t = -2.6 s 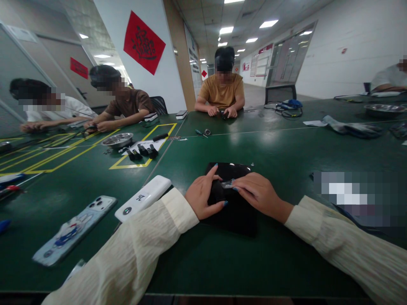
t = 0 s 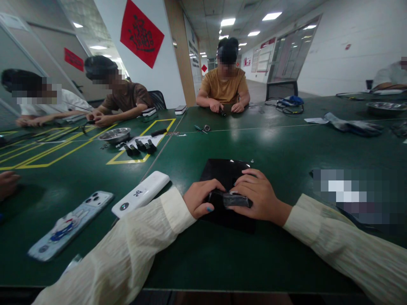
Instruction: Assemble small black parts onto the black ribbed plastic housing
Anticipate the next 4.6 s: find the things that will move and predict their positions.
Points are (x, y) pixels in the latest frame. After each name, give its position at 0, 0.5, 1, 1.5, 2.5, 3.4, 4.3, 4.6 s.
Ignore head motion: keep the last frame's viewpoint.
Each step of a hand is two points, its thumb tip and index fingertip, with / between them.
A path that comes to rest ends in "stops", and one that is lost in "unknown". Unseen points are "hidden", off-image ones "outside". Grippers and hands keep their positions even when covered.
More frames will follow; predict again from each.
small black plastic stand neck: (229, 200) (228, 196) (224, 189) (225, 194) (221, 199) (229, 201) (225, 207) (224, 209)
left hand: (214, 210)/(225, 194) (224, 210)/(219, 191) (221, 192)/(218, 188) (228, 209)/(220, 188) (224, 220)/(220, 192) (215, 198)/(228, 193) unknown
right hand: (230, 206)/(232, 196) (230, 213)/(229, 182) (236, 193)/(228, 187) (240, 185)/(232, 186) (235, 215)/(227, 213) (250, 223)/(234, 218) (239, 229)/(230, 218) (232, 214)/(221, 200)

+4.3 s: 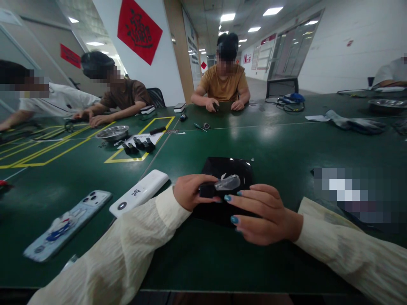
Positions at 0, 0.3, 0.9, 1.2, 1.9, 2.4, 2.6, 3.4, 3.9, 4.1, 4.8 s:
small black plastic stand neck: (225, 207) (224, 209) (249, 172) (246, 169) (247, 172) (249, 175) (248, 174) (234, 178) stops
right hand: (240, 229)/(230, 218) (232, 213)/(220, 200) (247, 175)/(256, 155) (246, 170)/(251, 156) (247, 178)/(255, 162) (249, 180)/(255, 163) (269, 175)/(258, 158) (255, 161)/(250, 161) (254, 158)/(250, 148) (249, 172)/(242, 165) (237, 215)/(221, 219)

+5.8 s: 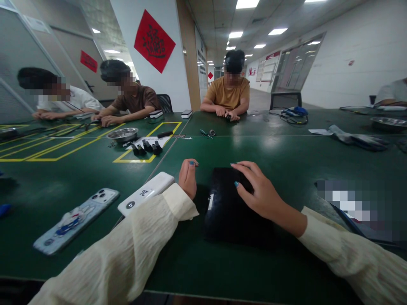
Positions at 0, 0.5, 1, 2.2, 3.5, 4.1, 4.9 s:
black ribbed plastic base housing: (237, 204) (243, 201) hidden (236, 181) (233, 180) stops
small black plastic stand neck: (242, 181) (254, 179) hidden (256, 179) (252, 179) (250, 182) (252, 184)
small metal screw: (214, 178) (206, 165) (220, 176) (225, 181) (222, 181) stops
left hand: (192, 163)/(198, 167) (205, 167)/(207, 167) (218, 178)/(220, 176) (221, 182)/(222, 181) (218, 182)/(220, 181) (217, 183)/(217, 183) (219, 181)/(217, 183)
right hand: (240, 184)/(232, 167) (267, 173)/(257, 159) unknown

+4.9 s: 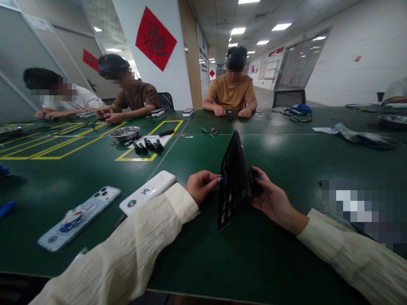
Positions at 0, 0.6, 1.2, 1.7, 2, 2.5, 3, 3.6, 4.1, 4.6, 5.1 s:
black ribbed plastic base housing: (233, 179) (237, 180) (235, 179) (227, 182) (231, 184) (234, 185) (238, 186) (237, 186) (233, 185) (226, 185) (228, 185)
small black plastic stand neck: (254, 183) (258, 186) (255, 183) (247, 185) (251, 187) (256, 186) (256, 186) (257, 187) (252, 186) (246, 187) (248, 188)
left hand: (221, 179)/(218, 182) (221, 183)/(221, 185) (221, 181)/(222, 182) (221, 180)/(220, 188) (222, 177)/(217, 191) (222, 182)/(218, 193) (222, 186)/(218, 190) (220, 186)/(220, 190) (223, 182)/(220, 195) (222, 181)/(217, 196) (221, 180)/(221, 192)

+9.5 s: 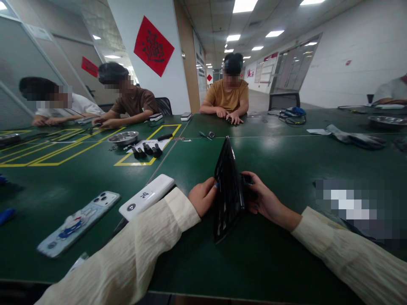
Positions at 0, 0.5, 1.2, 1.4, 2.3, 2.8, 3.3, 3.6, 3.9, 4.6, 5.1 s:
black ribbed plastic base housing: (228, 188) (228, 189) (227, 189) (227, 190) (224, 191) (218, 193) (216, 195) (217, 194) (217, 192) stops
small black plastic stand neck: (247, 190) (247, 190) (246, 190) (247, 190) (244, 191) (235, 190) stops
right hand: (247, 187)/(242, 176) (247, 186)/(241, 175) (247, 186)/(241, 176) (247, 186)/(242, 176) (245, 182)/(240, 174) (241, 184)/(238, 174) (240, 184)/(238, 175) (241, 183)/(238, 175) stops

